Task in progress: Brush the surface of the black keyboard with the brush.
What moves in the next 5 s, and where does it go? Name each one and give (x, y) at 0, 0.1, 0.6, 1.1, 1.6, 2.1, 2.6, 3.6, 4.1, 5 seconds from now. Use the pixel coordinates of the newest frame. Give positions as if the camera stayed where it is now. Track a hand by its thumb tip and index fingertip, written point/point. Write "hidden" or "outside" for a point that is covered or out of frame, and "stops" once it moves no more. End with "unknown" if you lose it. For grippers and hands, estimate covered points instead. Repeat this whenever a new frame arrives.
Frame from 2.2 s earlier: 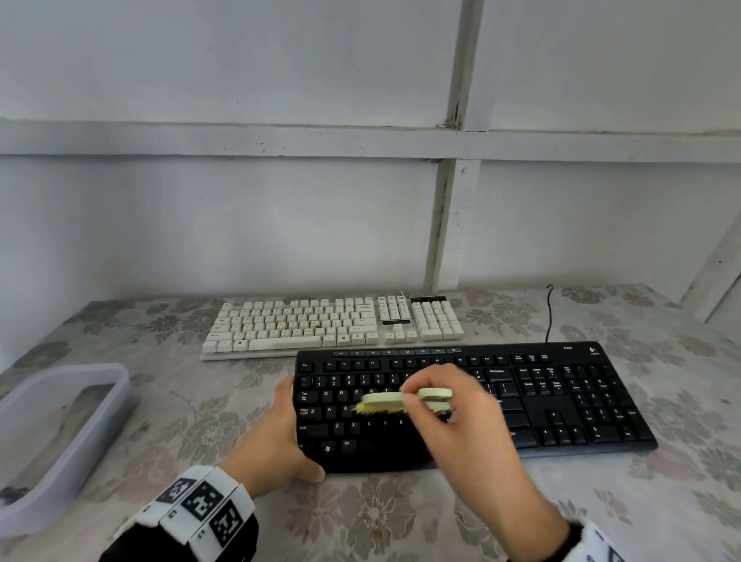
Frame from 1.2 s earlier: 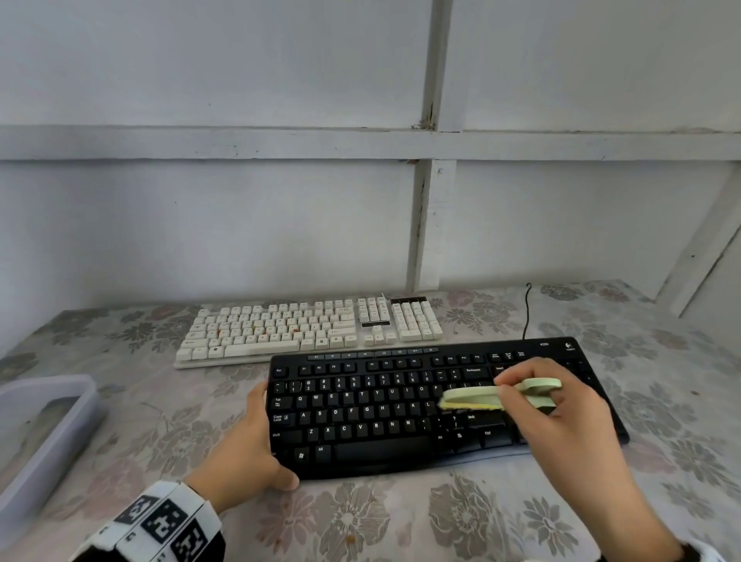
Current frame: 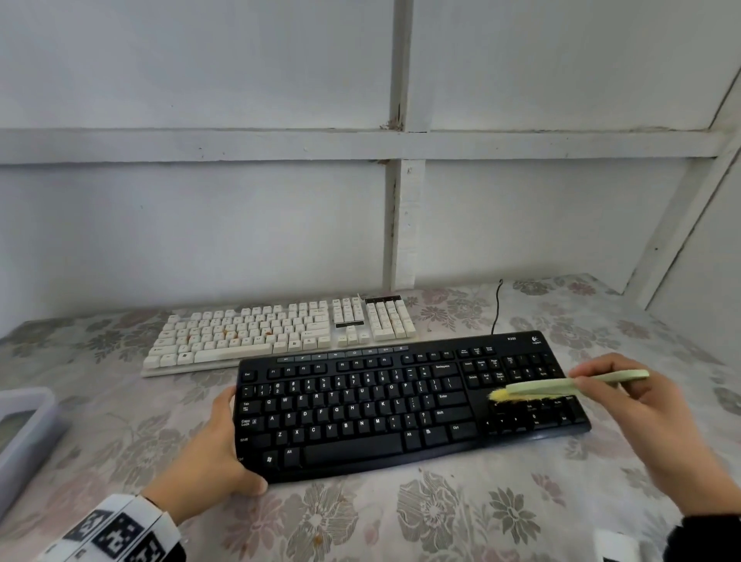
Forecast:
green hand brush with yellow bristles: (553, 387) (573, 383) (551, 378) (260, 449) (282, 437) (304, 444) (394, 431) (562, 401) (592, 399) (420, 435)
left hand: (264, 492)/(248, 386) (263, 490)/(248, 385) (267, 489)/(250, 384) (270, 471)/(248, 380) (267, 483)/(249, 381) (267, 486)/(250, 380) stops
right hand: (564, 367)/(570, 377) (594, 372)/(594, 370) (561, 373)/(556, 371) (257, 451)/(260, 426) (283, 435)/(282, 424) (303, 448)/(302, 429) (397, 438)/(393, 435) (579, 387)/(581, 386) (610, 391)/(614, 390) (425, 437)/(418, 428)

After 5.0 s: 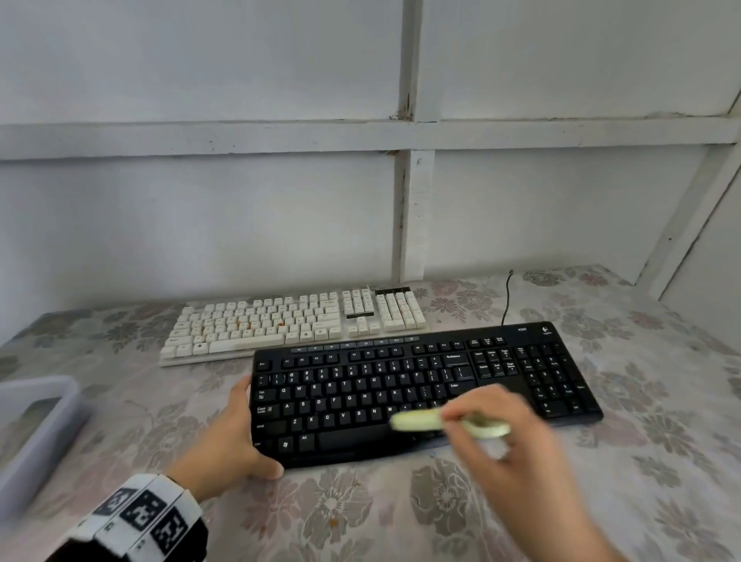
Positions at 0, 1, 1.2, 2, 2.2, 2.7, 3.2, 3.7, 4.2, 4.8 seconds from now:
green hand brush with yellow bristles: (434, 421) (382, 452) (399, 449) (533, 428) (515, 431) (565, 424) (619, 409) (671, 406) (585, 392) (571, 426)
left hand: (283, 474)/(264, 372) (283, 472)/(263, 372) (283, 473)/(262, 372) (282, 479)/(264, 375) (281, 476)/(265, 375) (281, 478)/(266, 375) (280, 479)/(273, 377) (280, 490)/(274, 377) (273, 489)/(290, 386) (287, 477)/(278, 418)
right hand: (439, 423)/(433, 414) (390, 477)/(382, 466) (416, 466)/(405, 459) (553, 439)/(550, 438) (539, 446)/(536, 449) (589, 434)/(586, 429) (642, 413)/(643, 403) (683, 410)/(682, 400) (597, 407)/(601, 389) (591, 403)/(579, 384)

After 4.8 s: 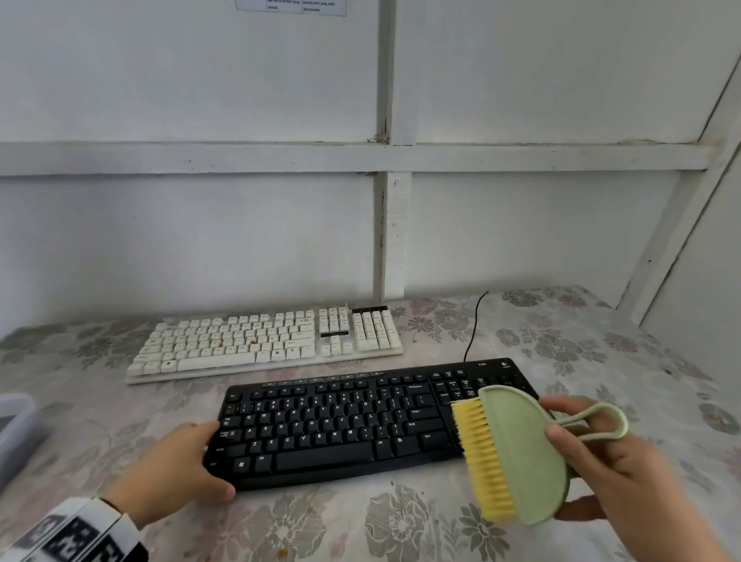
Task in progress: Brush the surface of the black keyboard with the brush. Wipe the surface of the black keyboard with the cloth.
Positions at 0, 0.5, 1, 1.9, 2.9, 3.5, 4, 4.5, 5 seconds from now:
green hand brush with yellow bristles: (521, 454) (499, 450) (317, 393) outside outside outside outside stops
black keyboard: (382, 422) (385, 419) (400, 414) stops
rolled grey cloth: outside outside outside outside outside (69, 370) (307, 388) (333, 415) (262, 419)
left hand: (237, 503)/(238, 440) (219, 479)/(225, 447) (73, 458)/(72, 456) outside outside outside (147, 416)/(174, 399) (227, 490)/(232, 399) (232, 485)/(240, 390)
right hand: (541, 430)/(531, 410) (558, 482)/(514, 417) (291, 402)/(270, 371) outside outside/(7, 416) (90, 327)/(101, 301) (306, 346)/(298, 345) (316, 390)/(321, 385) (247, 397)/(251, 388)

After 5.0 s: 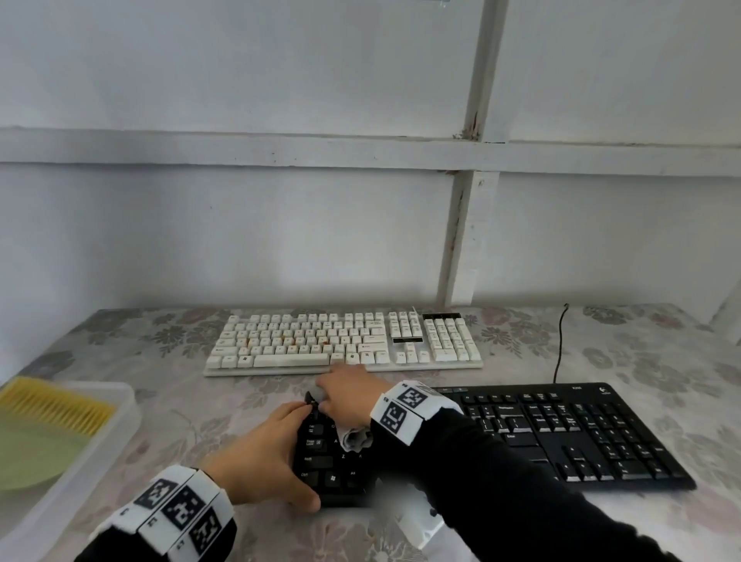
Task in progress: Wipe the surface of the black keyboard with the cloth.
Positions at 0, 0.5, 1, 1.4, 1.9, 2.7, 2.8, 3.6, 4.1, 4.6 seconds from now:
rolled grey cloth: (345, 428) (419, 423) (548, 418) (534, 405) (354, 425) (500, 411) (518, 410) (613, 407) (494, 389) (359, 432)
left hand: (326, 499)/(324, 395) (327, 496)/(328, 399) (327, 496)/(322, 394) (328, 482)/(334, 418) (308, 495)/(323, 411) (310, 508)/(320, 408) (310, 507)/(320, 408) (307, 510)/(317, 409) (310, 506)/(319, 408) (317, 497)/(319, 406)
right hand: (328, 402)/(329, 392) (412, 395)/(401, 394) (525, 389)/(498, 383) (510, 377)/(507, 390) (341, 396)/(340, 400) (476, 389)/(457, 385) (497, 387)/(476, 376) (602, 383)/(579, 390) (442, 360)/(458, 379) (348, 403)/(341, 405)

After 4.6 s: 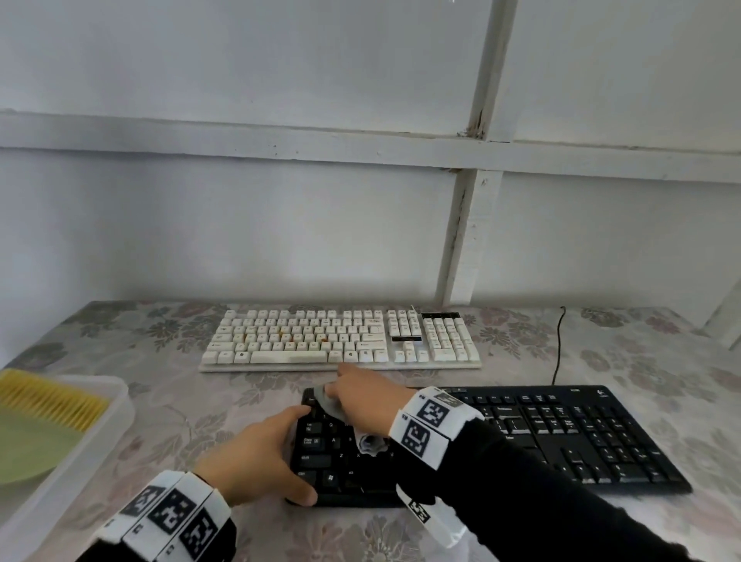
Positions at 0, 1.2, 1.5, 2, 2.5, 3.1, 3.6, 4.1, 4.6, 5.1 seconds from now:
black keyboard: (484, 440) (483, 442) (483, 443) (474, 447) (480, 441) (474, 448) (471, 448) (470, 448) (471, 449) (476, 445)
rolled grey cloth: (357, 431) (354, 419) (373, 425) (504, 418) (336, 427) (492, 422) (517, 424) (630, 425) (569, 427) (623, 410)
right hand: (346, 401)/(339, 404) (329, 386)/(338, 397) (360, 395)/(360, 405) (478, 380)/(492, 399) (323, 395)/(320, 401) (465, 386)/(478, 401) (497, 393)/(479, 390) (598, 384)/(597, 395) (531, 390)/(519, 389) (594, 380)/(602, 391)

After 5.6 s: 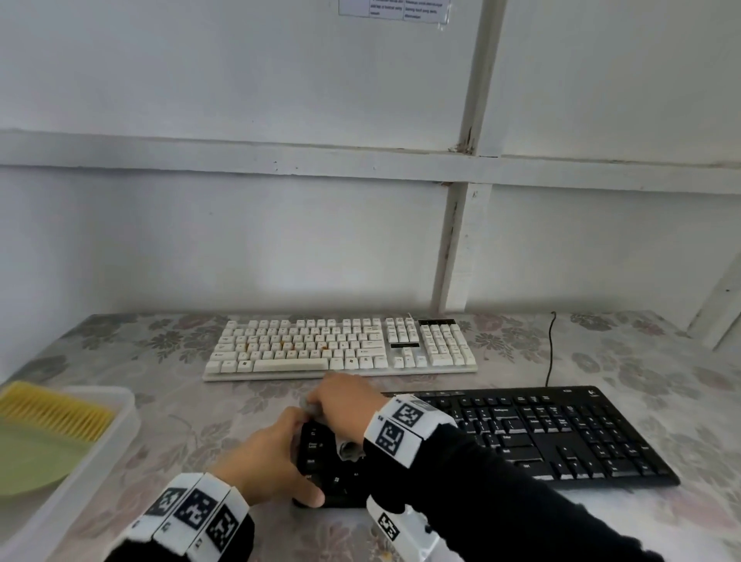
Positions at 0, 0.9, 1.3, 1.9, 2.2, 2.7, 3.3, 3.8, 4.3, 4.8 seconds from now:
rolled grey cloth: (342, 440) (470, 434) (340, 446) (447, 443) (456, 435) (352, 449) (486, 426) (559, 434) (545, 421) (569, 439)
right hand: (325, 408)/(322, 418) (465, 401)/(458, 417) (330, 412)/(334, 419) (438, 411)/(436, 421) (448, 404)/(442, 419) (349, 410)/(342, 418) (468, 394)/(468, 410) (508, 391)/(518, 406) (517, 389)/(512, 392) (523, 396)/(523, 408)

